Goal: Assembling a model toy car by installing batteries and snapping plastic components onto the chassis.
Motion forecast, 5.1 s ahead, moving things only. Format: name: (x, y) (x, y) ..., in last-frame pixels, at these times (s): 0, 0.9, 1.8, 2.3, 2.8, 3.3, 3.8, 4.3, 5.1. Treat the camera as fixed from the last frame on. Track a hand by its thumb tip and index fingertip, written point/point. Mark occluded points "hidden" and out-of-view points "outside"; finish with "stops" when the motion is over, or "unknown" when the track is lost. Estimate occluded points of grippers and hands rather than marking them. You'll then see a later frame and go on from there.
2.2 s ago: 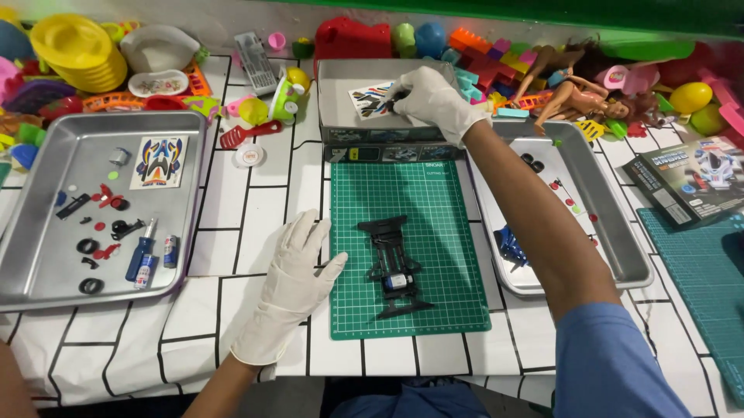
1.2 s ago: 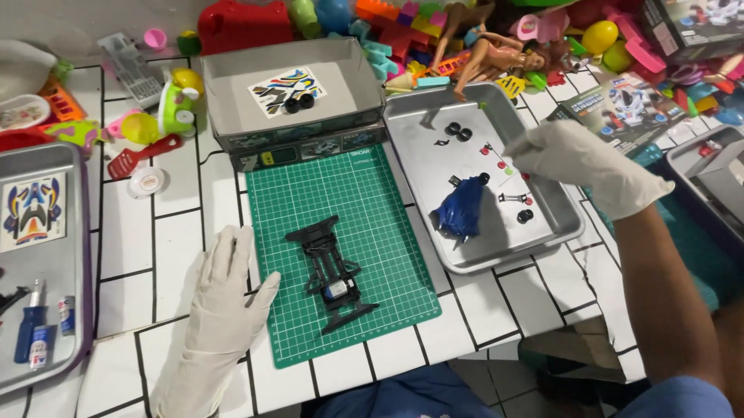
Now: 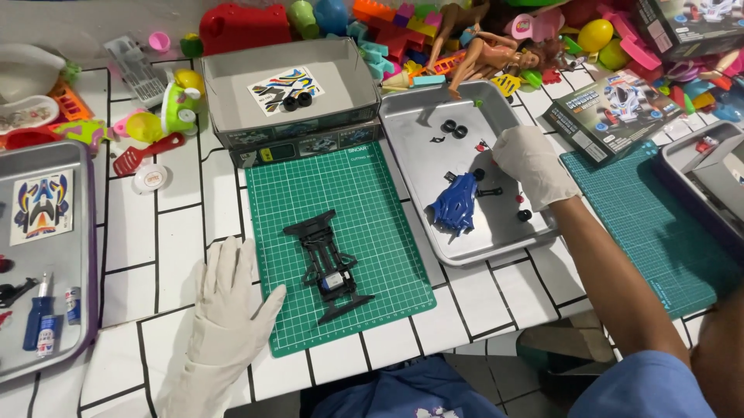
black rubber tire: (459, 131) (459, 131) (459, 131) (459, 130) (459, 131) (358, 192) (329, 225) (339, 226) (335, 242)
black plastic wheel hub: (478, 174) (479, 173) hidden hidden hidden hidden (315, 231) (324, 229) hidden
left hand: (278, 290)/(248, 243) (278, 290)/(249, 243) (278, 288)/(248, 242) (280, 288)/(249, 243) (280, 288)/(249, 242) (331, 238)/(304, 187) (332, 236)/(319, 212) (331, 238)/(321, 211) (335, 245)/(325, 220)
right hand: (510, 148)/(501, 154) (485, 179)/(473, 169) (467, 129)/(452, 123) (464, 130)/(456, 124) (463, 134)/(456, 128) (354, 203)/(341, 178) (330, 235)/(327, 207) (344, 231)/(337, 204) (339, 241)/(331, 219)

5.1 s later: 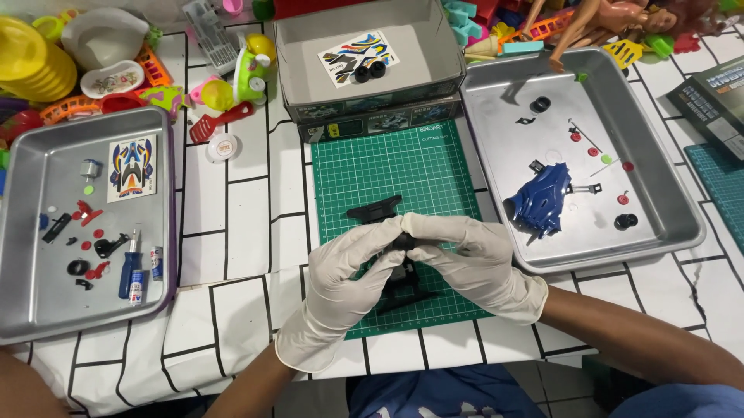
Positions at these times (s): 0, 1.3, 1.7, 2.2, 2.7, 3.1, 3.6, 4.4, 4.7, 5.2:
black rubber tire: (403, 242) (404, 259) (404, 264) (394, 275) (385, 285) (469, 220) (549, 158) (482, 96) stops
left hand: (404, 246)/(397, 220) (411, 262)/(404, 240) (412, 265)/(402, 254) (394, 254)/(381, 216) (379, 292)/(369, 244) (381, 307)/(369, 272) (370, 334)/(329, 246) (339, 314)/(299, 252) stops
right hand: (410, 243)/(404, 219) (413, 255)/(406, 229) (420, 260)/(407, 236) (406, 253)/(393, 231) (438, 287)/(425, 284) (407, 321)/(393, 297) (551, 159)/(531, 153) (582, 136)/(576, 129) (558, 102)/(558, 95) (543, 109)/(549, 111)

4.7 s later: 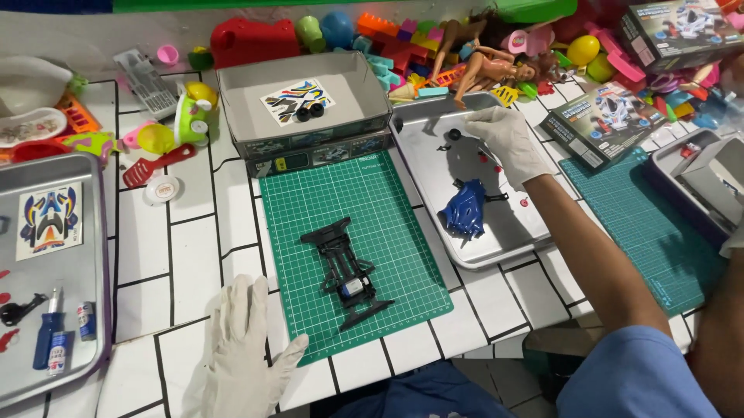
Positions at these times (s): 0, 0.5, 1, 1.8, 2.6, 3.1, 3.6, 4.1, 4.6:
black rubber tire: (453, 135) (452, 135) (451, 131) (410, 175) (372, 255) (369, 250) (353, 248) (377, 273) (378, 272)
black plastic wheel hub: hidden hidden hidden hidden (365, 261) (359, 257) (352, 252) (376, 282) hidden
left hand: (305, 335)/(259, 279) (305, 334)/(261, 277) (301, 334)/(261, 279) (353, 261)/(357, 248) (377, 257)/(362, 231) (374, 251)/(363, 232) (363, 248)/(361, 234) (377, 267)/(366, 235) (380, 269)/(371, 256)
right hand: (466, 128)/(465, 123) (457, 135)/(461, 136) (460, 128)/(458, 129) (414, 183)/(402, 161) (401, 245)/(384, 235) (375, 243)/(380, 230) (419, 207)/(403, 200) (381, 267)/(373, 234) (385, 263)/(375, 247)

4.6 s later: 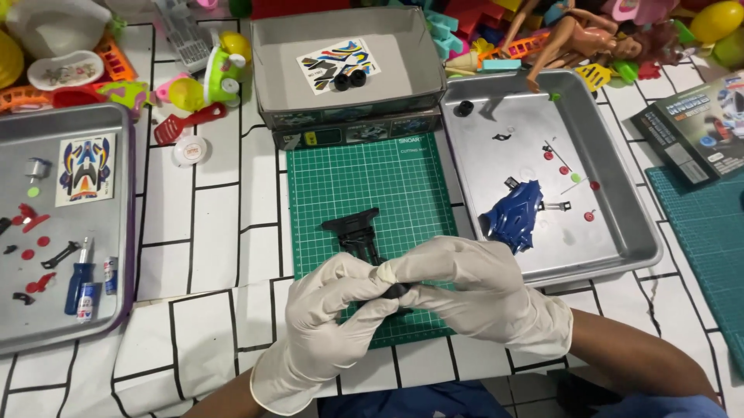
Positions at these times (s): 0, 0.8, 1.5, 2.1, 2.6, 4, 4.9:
black rubber tire: (464, 108) (464, 108) (469, 110) (424, 51) (380, 63) (385, 69) (385, 69)
black rubber tire: (395, 290) (377, 304) hidden hidden (374, 66) stops
blue car body shell: (514, 216) (514, 216) (514, 216) (514, 216) (514, 216) (532, 215) (531, 154)
black car chassis: (364, 254) (364, 254) (364, 254) (364, 254) (364, 254) (364, 254) (358, 278)
narrow black plastic bracket: (557, 206) (557, 206) hidden hidden hidden hidden (542, 213)
left hand: (396, 297)/(386, 284) (369, 307)/(367, 272) (309, 341)/(266, 277) (295, 338)/(261, 276) (301, 336)/(262, 280) (333, 289)/(309, 218) (311, 278)/(311, 237)
right hand: (401, 298)/(392, 276) (390, 298)/(375, 285) (476, 107)/(457, 105) (420, 64)/(406, 49) (379, 79)/(376, 60) (545, 249)/(549, 189) (547, 221)/(545, 192)

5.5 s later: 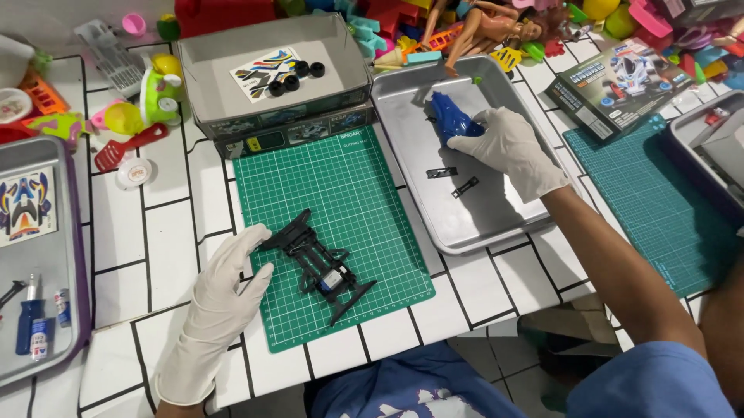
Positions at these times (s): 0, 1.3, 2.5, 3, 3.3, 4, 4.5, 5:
blue car body shell: (455, 121) (402, 133) stops
black car chassis: (317, 265) (317, 263) (337, 246) (336, 231) stops
tiny black plastic piece: hidden (468, 123) (414, 116) (411, 122) (391, 145) hidden hidden (372, 169)
left hand: (269, 267)/(263, 228) (268, 264)/(262, 228) (308, 208)/(325, 191) (301, 196)/(312, 180) (308, 197)/(317, 179) (309, 199)/(315, 182) (315, 212)/(317, 184) (310, 208)/(315, 182)
right hand: (447, 146)/(474, 124) (475, 116)/(462, 119) (414, 108)/(413, 104) (411, 121)/(411, 107) (393, 140)/(388, 125) (375, 178)/(351, 155) (377, 173)/(356, 148) (381, 168)/(361, 150)

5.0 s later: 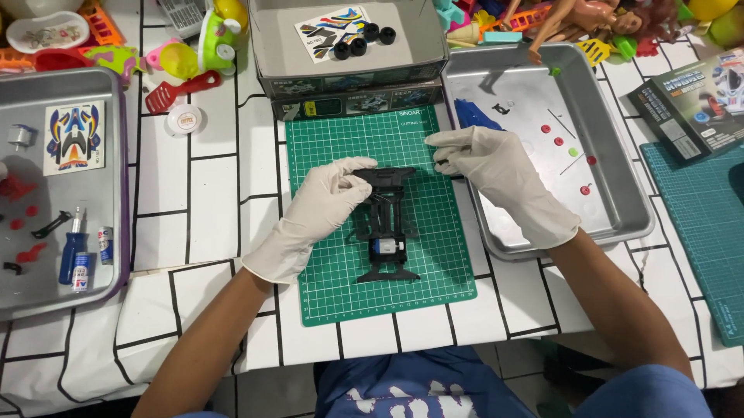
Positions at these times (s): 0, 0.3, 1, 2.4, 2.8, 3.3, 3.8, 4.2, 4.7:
right hand: (449, 162)/(432, 138) (446, 163)/(436, 145) (446, 155)/(444, 138) (381, 196)/(376, 177) (379, 195)/(393, 157) (349, 197)/(363, 164) (470, 130)/(485, 107) (514, 177)/(510, 169) (512, 185)/(509, 179)

